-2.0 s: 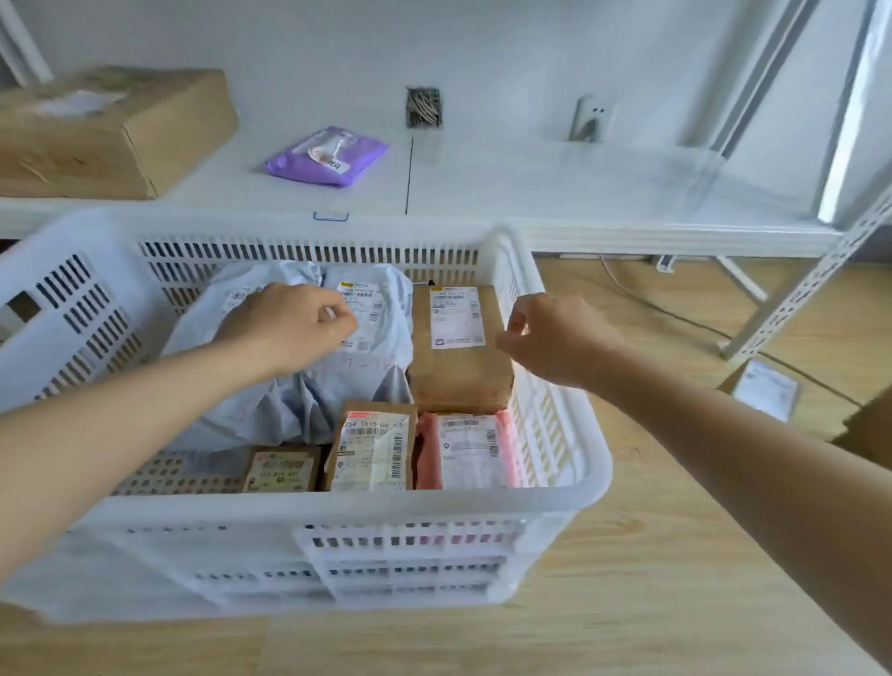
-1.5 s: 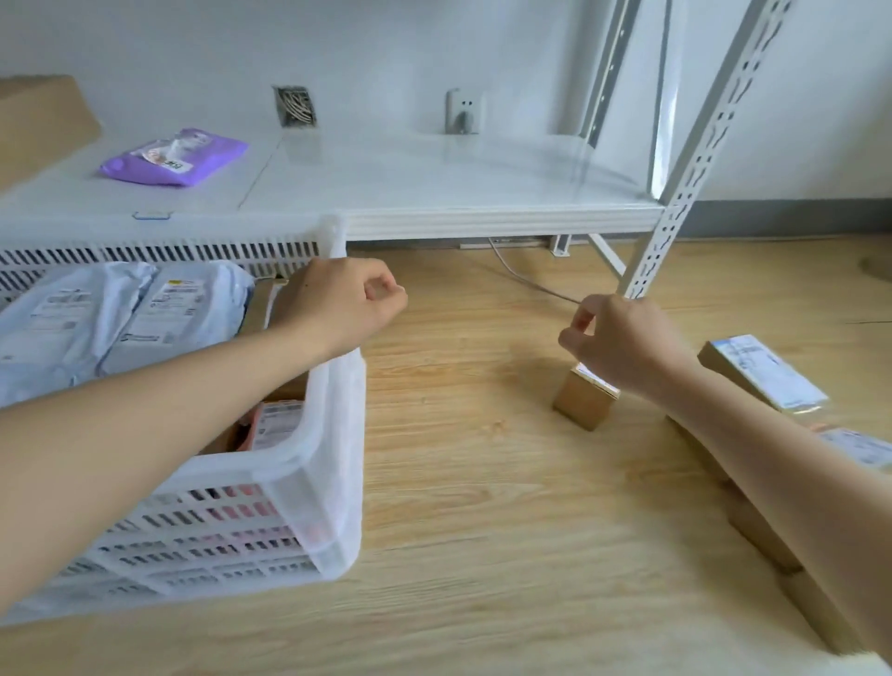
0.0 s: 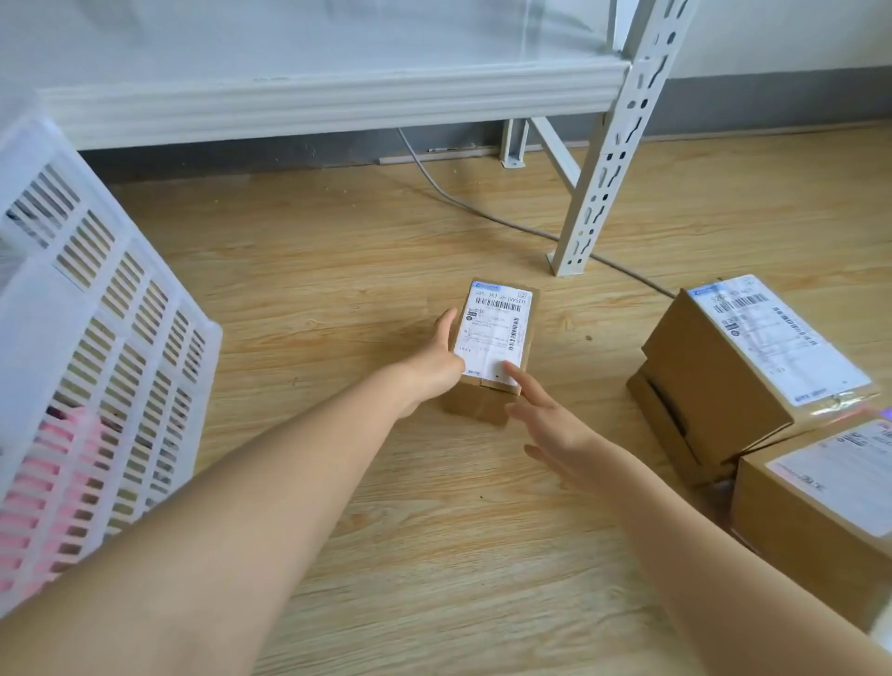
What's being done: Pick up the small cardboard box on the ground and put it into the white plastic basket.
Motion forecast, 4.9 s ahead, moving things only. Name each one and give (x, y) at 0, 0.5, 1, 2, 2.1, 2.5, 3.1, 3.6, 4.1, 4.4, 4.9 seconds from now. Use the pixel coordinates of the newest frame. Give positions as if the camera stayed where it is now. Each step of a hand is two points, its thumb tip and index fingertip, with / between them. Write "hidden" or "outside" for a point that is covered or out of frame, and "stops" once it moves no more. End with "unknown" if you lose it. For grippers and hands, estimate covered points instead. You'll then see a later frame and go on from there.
small cardboard box with blue-marked label: (491, 348) (457, 432) (325, 390) hidden outside outside outside outside stops
left hand: (451, 369)/(452, 310) (435, 442)/(443, 373) (298, 357)/(314, 260) unknown
right hand: (506, 405)/(498, 357) (483, 455)/(469, 398) (392, 360)/(374, 283) unknown

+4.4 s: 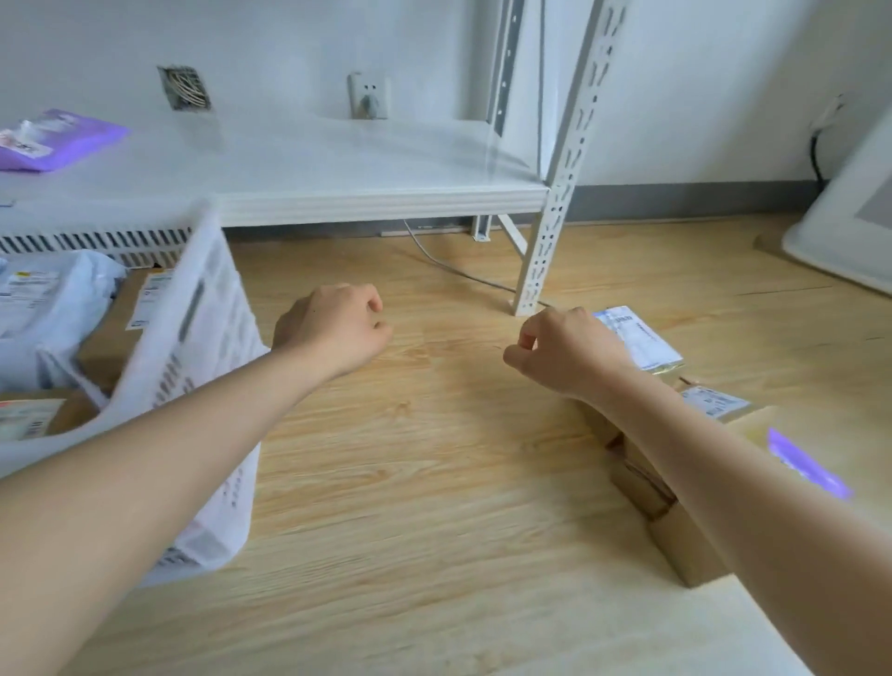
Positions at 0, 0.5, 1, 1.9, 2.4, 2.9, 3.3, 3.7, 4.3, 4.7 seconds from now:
small cardboard box with blue-marked label: (634, 346) (634, 346) (618, 351) (564, 315) (384, 304) (145, 245) outside (91, 386) (74, 404) (76, 397)
left hand: (383, 317)/(384, 303) (556, 342)/(544, 330) (627, 348)/(611, 319) (552, 292)/(555, 264) (329, 262)/(351, 238) (43, 197)/(79, 161) outside (6, 392)/(53, 342) (31, 378)/(68, 341) (131, 312)/(147, 304)
right hand: (506, 338)/(522, 351) (663, 331)/(651, 314) (657, 354)/(641, 322) (596, 310)/(588, 270) (404, 276)/(396, 234) (139, 208)/(113, 156) outside (89, 386)/(98, 360) (105, 350)/(105, 336) (244, 322)/(241, 306)

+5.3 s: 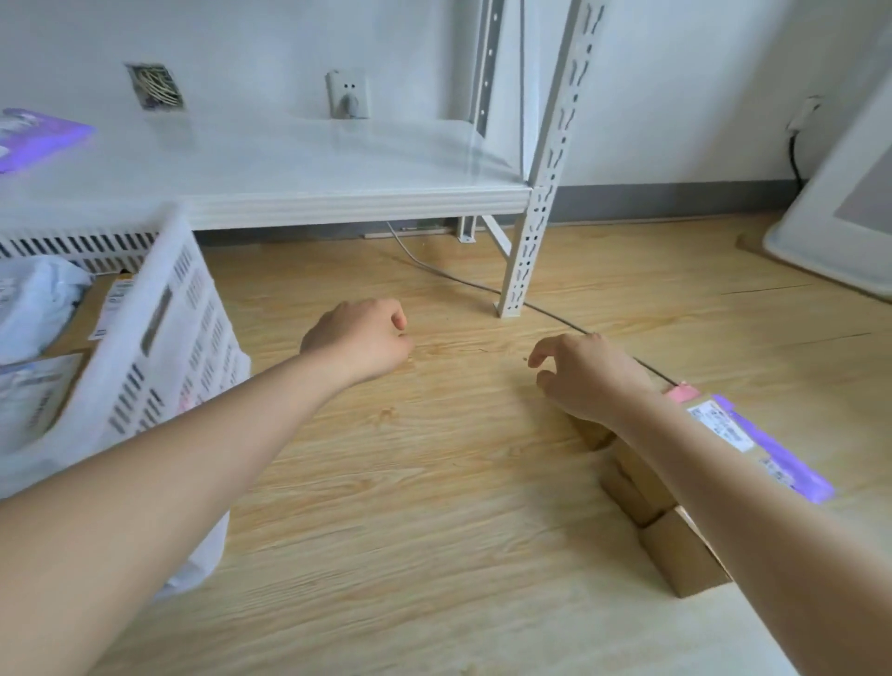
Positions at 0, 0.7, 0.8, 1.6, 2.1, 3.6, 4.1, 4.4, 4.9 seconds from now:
small cardboard box with red-marked label: (704, 439) (688, 446) (695, 446) (717, 432) (634, 374) outside outside outside outside
left hand: (406, 334)/(409, 327) (627, 397)/(630, 374) (645, 406)/(647, 381) (701, 425)/(699, 394) (618, 363)/(616, 317) outside outside outside outside
right hand: (544, 367)/(523, 356) (734, 447)/(716, 420) (731, 453)/(715, 423) (748, 441)/(733, 402) (671, 367)/(657, 325) outside outside outside outside

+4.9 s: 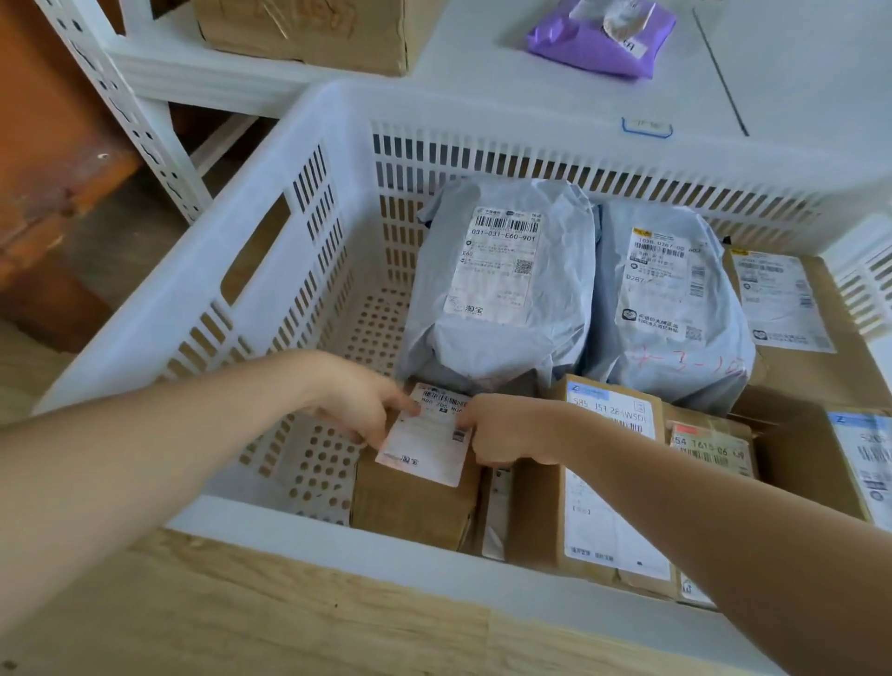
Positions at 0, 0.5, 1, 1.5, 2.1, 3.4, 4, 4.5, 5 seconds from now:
small cardboard box with red-marked label: (420, 460) (419, 471) (426, 474) (453, 453) stops
left hand: (380, 442)/(422, 408) (363, 452)/(400, 440) (350, 447)/(388, 456) (504, 347)/(477, 361) outside outside outside outside outside
right hand: (485, 446)/(465, 452) (476, 454)/(453, 445) (482, 433)/(499, 450) (690, 366)/(683, 367) outside outside outside outside outside

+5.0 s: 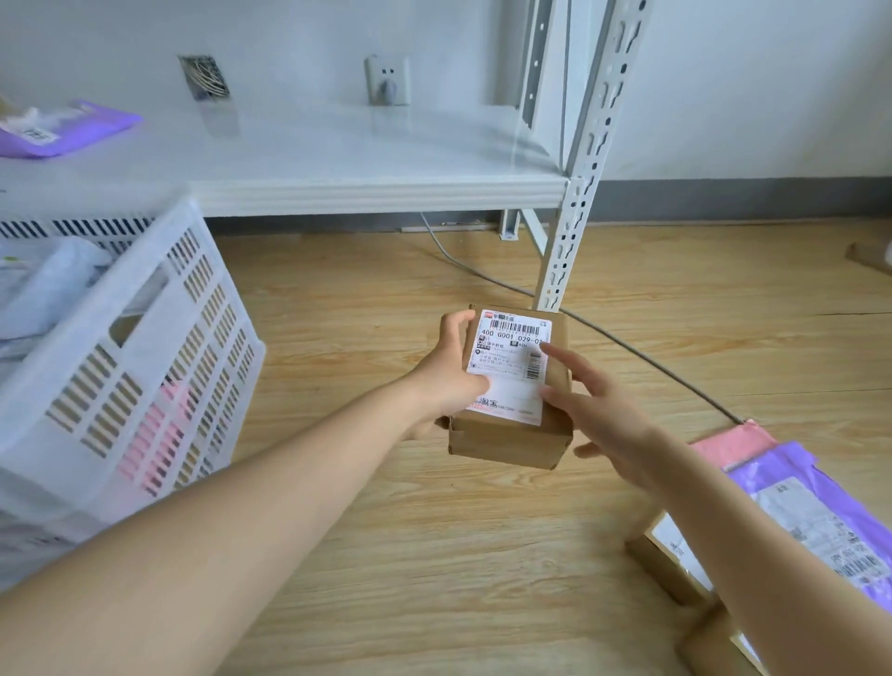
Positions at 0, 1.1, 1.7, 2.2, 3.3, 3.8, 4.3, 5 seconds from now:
small cardboard box with red-marked label: (511, 385) outside outside outside outside stops
small cardboard box with blue-marked label: (722, 645) (722, 645) (722, 645) (722, 645) (722, 645) (722, 645) (722, 645) (757, 630)
left hand: (476, 384)/(478, 318) outside outside outside (122, 279)/(122, 281) (422, 363)/(418, 356) (666, 479)/(660, 453) (778, 611)/(784, 557)
right hand: (539, 382)/(532, 336) outside outside outside (249, 335)/(273, 339) (618, 427)/(615, 402) (838, 570)/(795, 529) (852, 632)/(842, 577)

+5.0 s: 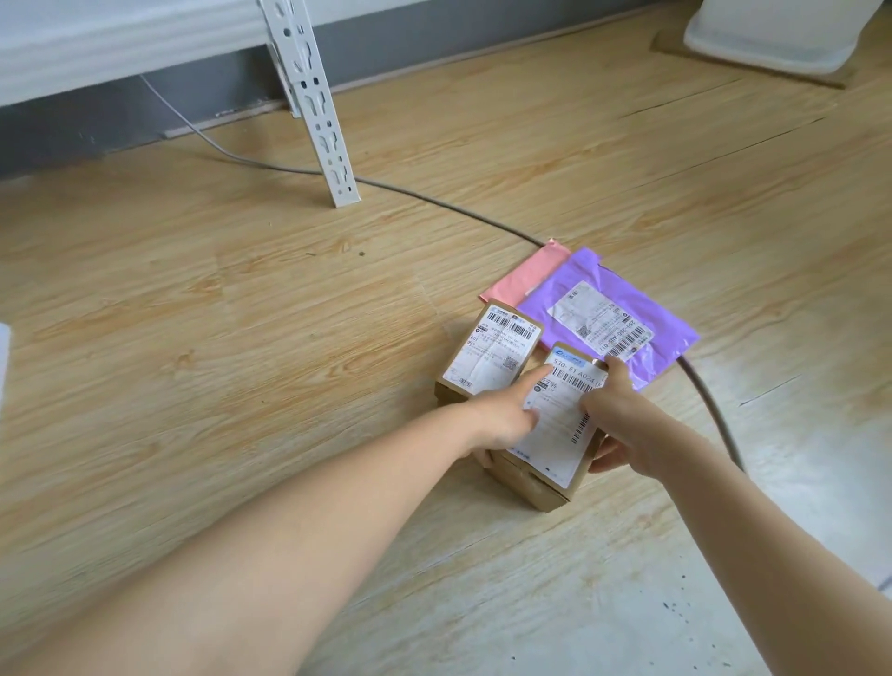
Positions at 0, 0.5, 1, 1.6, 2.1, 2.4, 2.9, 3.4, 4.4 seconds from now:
small cardboard box with blue-marked label: (551, 424) (503, 385) (209, 318) outside hidden outside outside outside hidden
left hand: (532, 405)/(543, 356) (489, 354)/(504, 302) (151, 264)/(188, 191) outside unknown
right hand: (589, 399)/(593, 355) (562, 365)/(565, 287) (255, 258)/(268, 155) outside unknown

